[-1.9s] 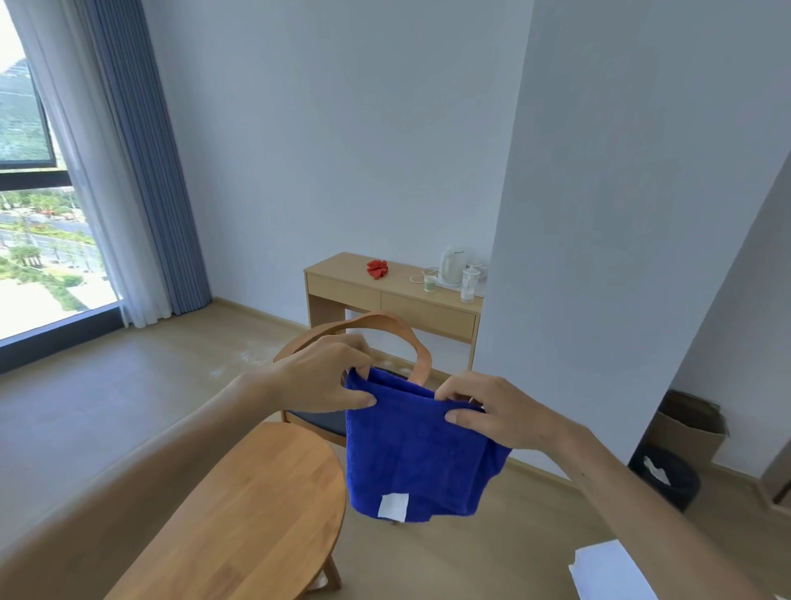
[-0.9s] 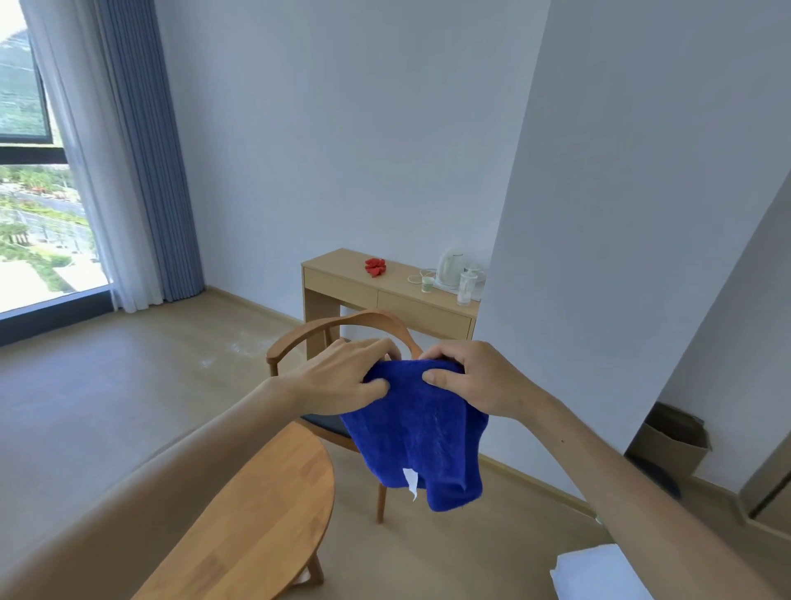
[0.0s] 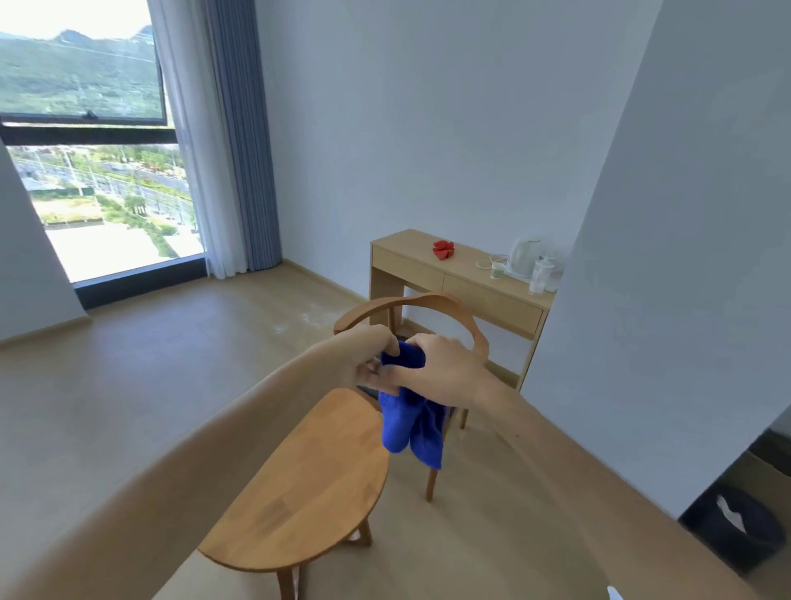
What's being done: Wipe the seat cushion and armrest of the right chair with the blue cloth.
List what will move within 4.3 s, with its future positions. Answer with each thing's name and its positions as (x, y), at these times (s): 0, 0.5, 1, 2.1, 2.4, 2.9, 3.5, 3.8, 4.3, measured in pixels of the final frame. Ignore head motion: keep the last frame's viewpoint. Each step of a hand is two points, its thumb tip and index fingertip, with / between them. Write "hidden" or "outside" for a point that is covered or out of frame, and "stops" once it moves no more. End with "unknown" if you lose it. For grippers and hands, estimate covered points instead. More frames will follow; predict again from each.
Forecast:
blue cloth: (413, 411) (412, 414) (427, 373) (475, 308) (461, 299) (430, 313) (376, 338) (361, 352) (362, 355)
left hand: (391, 360)/(396, 359) (401, 407)/(401, 375) (436, 362)/(426, 337) (475, 299)/(466, 304) (431, 311)/(419, 311) (391, 344)/(375, 342) (370, 372)/(359, 366) (374, 372)/(361, 370) (350, 320)/(339, 313)
right hand: (381, 366)/(399, 364) (418, 384)/(399, 362) (433, 341)/(438, 309) (473, 310)/(466, 295) (463, 301)/(453, 290) (437, 315)/(425, 308) (385, 337)/(371, 333) (368, 351)/(354, 349) (366, 359)/(354, 354)

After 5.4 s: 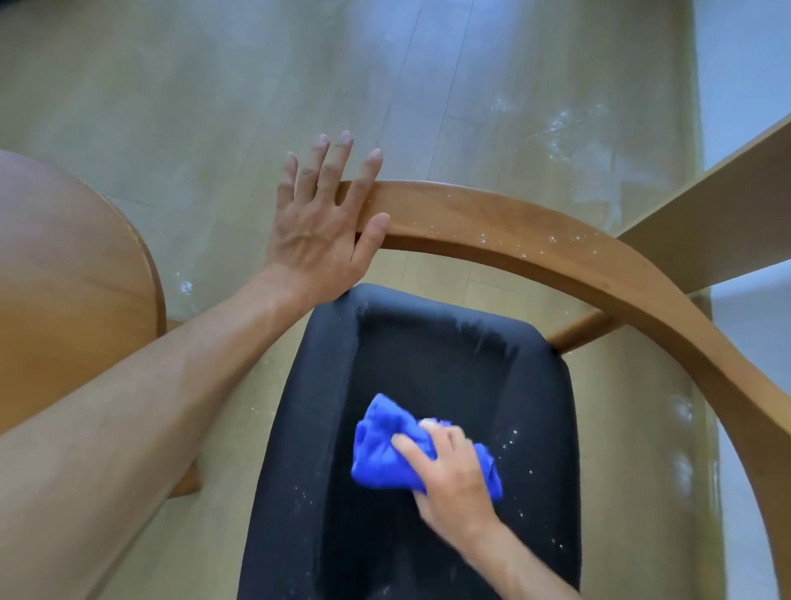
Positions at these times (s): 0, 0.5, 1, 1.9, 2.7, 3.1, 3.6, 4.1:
blue cloth: (408, 452) (544, 364) (470, 402) (305, 489) (445, 400) (439, 586) (439, 599) (549, 470)
left hand: (381, 212)/(366, 157) (380, 212)/(366, 157) (387, 214)/(370, 164) (383, 216)/(369, 160) (382, 213)/(365, 155) (383, 218)/(370, 152) (347, 545)/(355, 468) (349, 560)/(357, 468)
right hand: (417, 486)/(393, 456) (555, 385)/(545, 348) unknown

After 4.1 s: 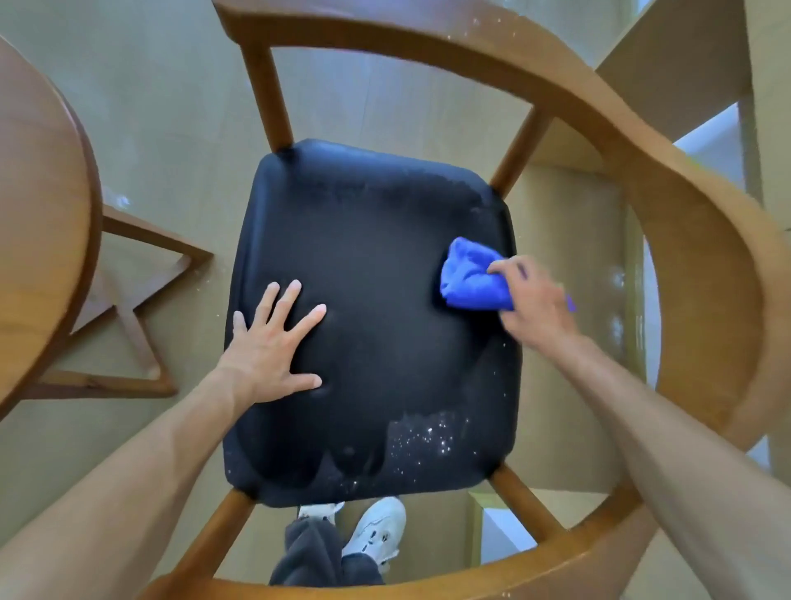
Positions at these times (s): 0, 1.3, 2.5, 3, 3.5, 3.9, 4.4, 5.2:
blue cloth: (489, 280) (388, 488) (428, 445) (349, 447) (288, 395) (270, 450) (405, 261) (500, 224)
left hand: (320, 377)/(319, 302) (320, 379)/(320, 305) (319, 379)/(318, 304) (298, 361)/(317, 303) (272, 330)/(315, 304) (264, 340)/(311, 307) (297, 381)/(311, 308) (304, 377)/(313, 306)
right hand: (511, 309)/(494, 274) (417, 490)/(382, 488) (448, 433)/(429, 442) (382, 482)/(358, 449) (231, 404)/(225, 384) (281, 480)/(265, 469) (390, 284)/(409, 247) (502, 222)/(510, 200)

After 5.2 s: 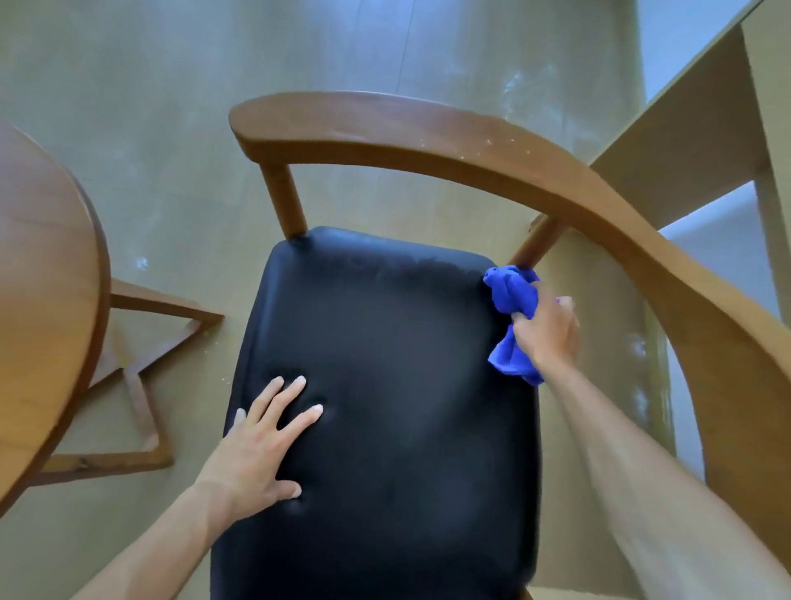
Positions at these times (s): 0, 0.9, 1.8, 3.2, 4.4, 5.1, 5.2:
blue cloth: (515, 315) (476, 298) (459, 316) (362, 490) hidden hidden hidden
left hand: (304, 483)/(318, 401) (313, 441)/(322, 353) (316, 440)/(321, 352) (373, 380)/(352, 400) unknown
right hand: (518, 315)/(526, 292) (466, 290)/(495, 289) (456, 323)/(471, 310) outside/(422, 337) unknown

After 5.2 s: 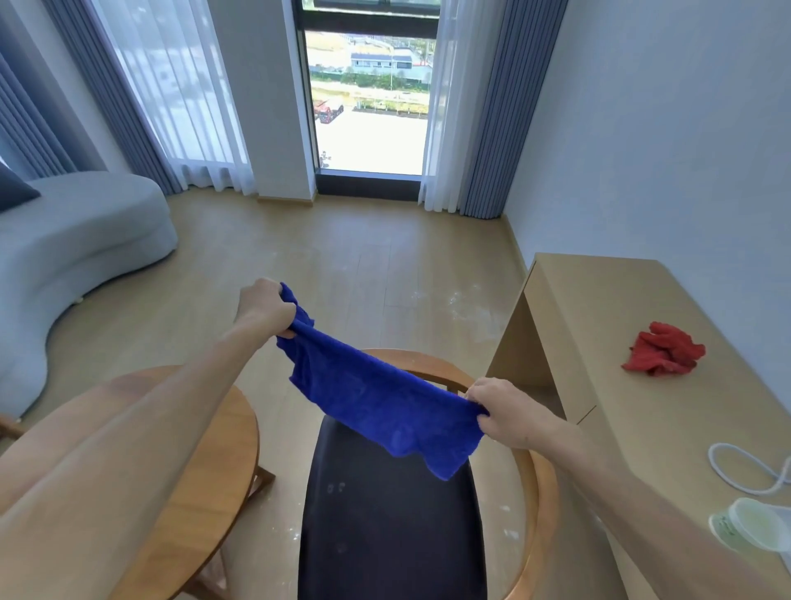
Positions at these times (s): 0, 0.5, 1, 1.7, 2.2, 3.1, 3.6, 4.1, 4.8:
blue cloth: (378, 396) (387, 385) (397, 390) (426, 360) (433, 365) (403, 386) (430, 369) (408, 375) (415, 383)
left hand: (280, 312)/(291, 311) (295, 291)/(302, 296) (399, 335)/(402, 350) (389, 366)/(375, 367) (404, 385)/(391, 368) (369, 347)/(381, 345) (423, 388)/(407, 343) (391, 340)/(386, 338) (413, 374)/(417, 323)
right hand: (480, 408)/(469, 417) (482, 380)/(471, 380) (420, 349)/(404, 350) (448, 327)/(426, 307) (464, 334)/(450, 316) (439, 352)/(444, 351) (450, 332)/(432, 326) (430, 361)/(427, 344) (426, 367)/(424, 325)

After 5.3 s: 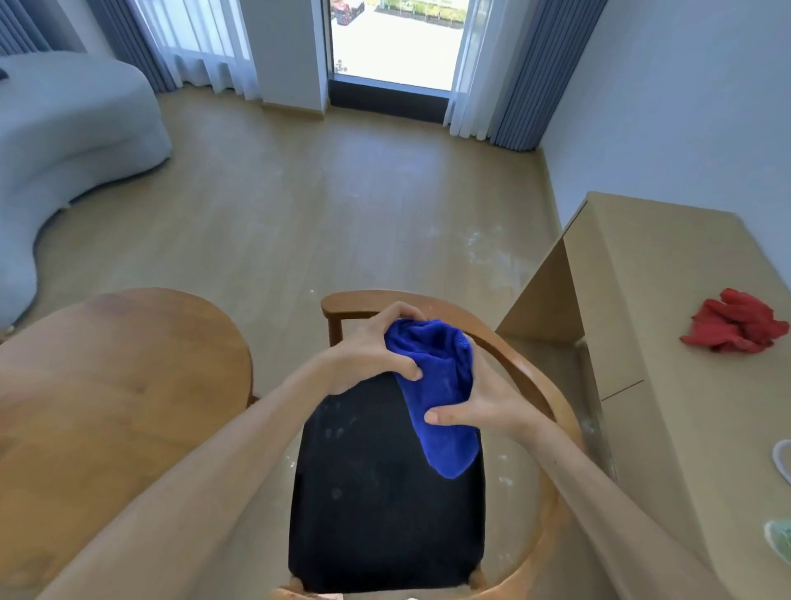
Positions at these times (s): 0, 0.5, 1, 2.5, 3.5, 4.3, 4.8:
blue cloth: (438, 390) (359, 400) (366, 428) (340, 379) (372, 468) (378, 379) (385, 461)
left hand: (417, 374)/(427, 329) (328, 415)/(323, 385) (355, 449)/(367, 398) (337, 385)/(333, 368) (356, 487)/(369, 463) (375, 393)/(371, 379) (384, 473)/(384, 450)
right hand: (421, 412)/(432, 336) (373, 422)/(363, 384) (410, 420)/(412, 399) (417, 430)/(425, 407) (417, 432)/(424, 409) (418, 432)/(424, 409) (414, 421)/(416, 404)

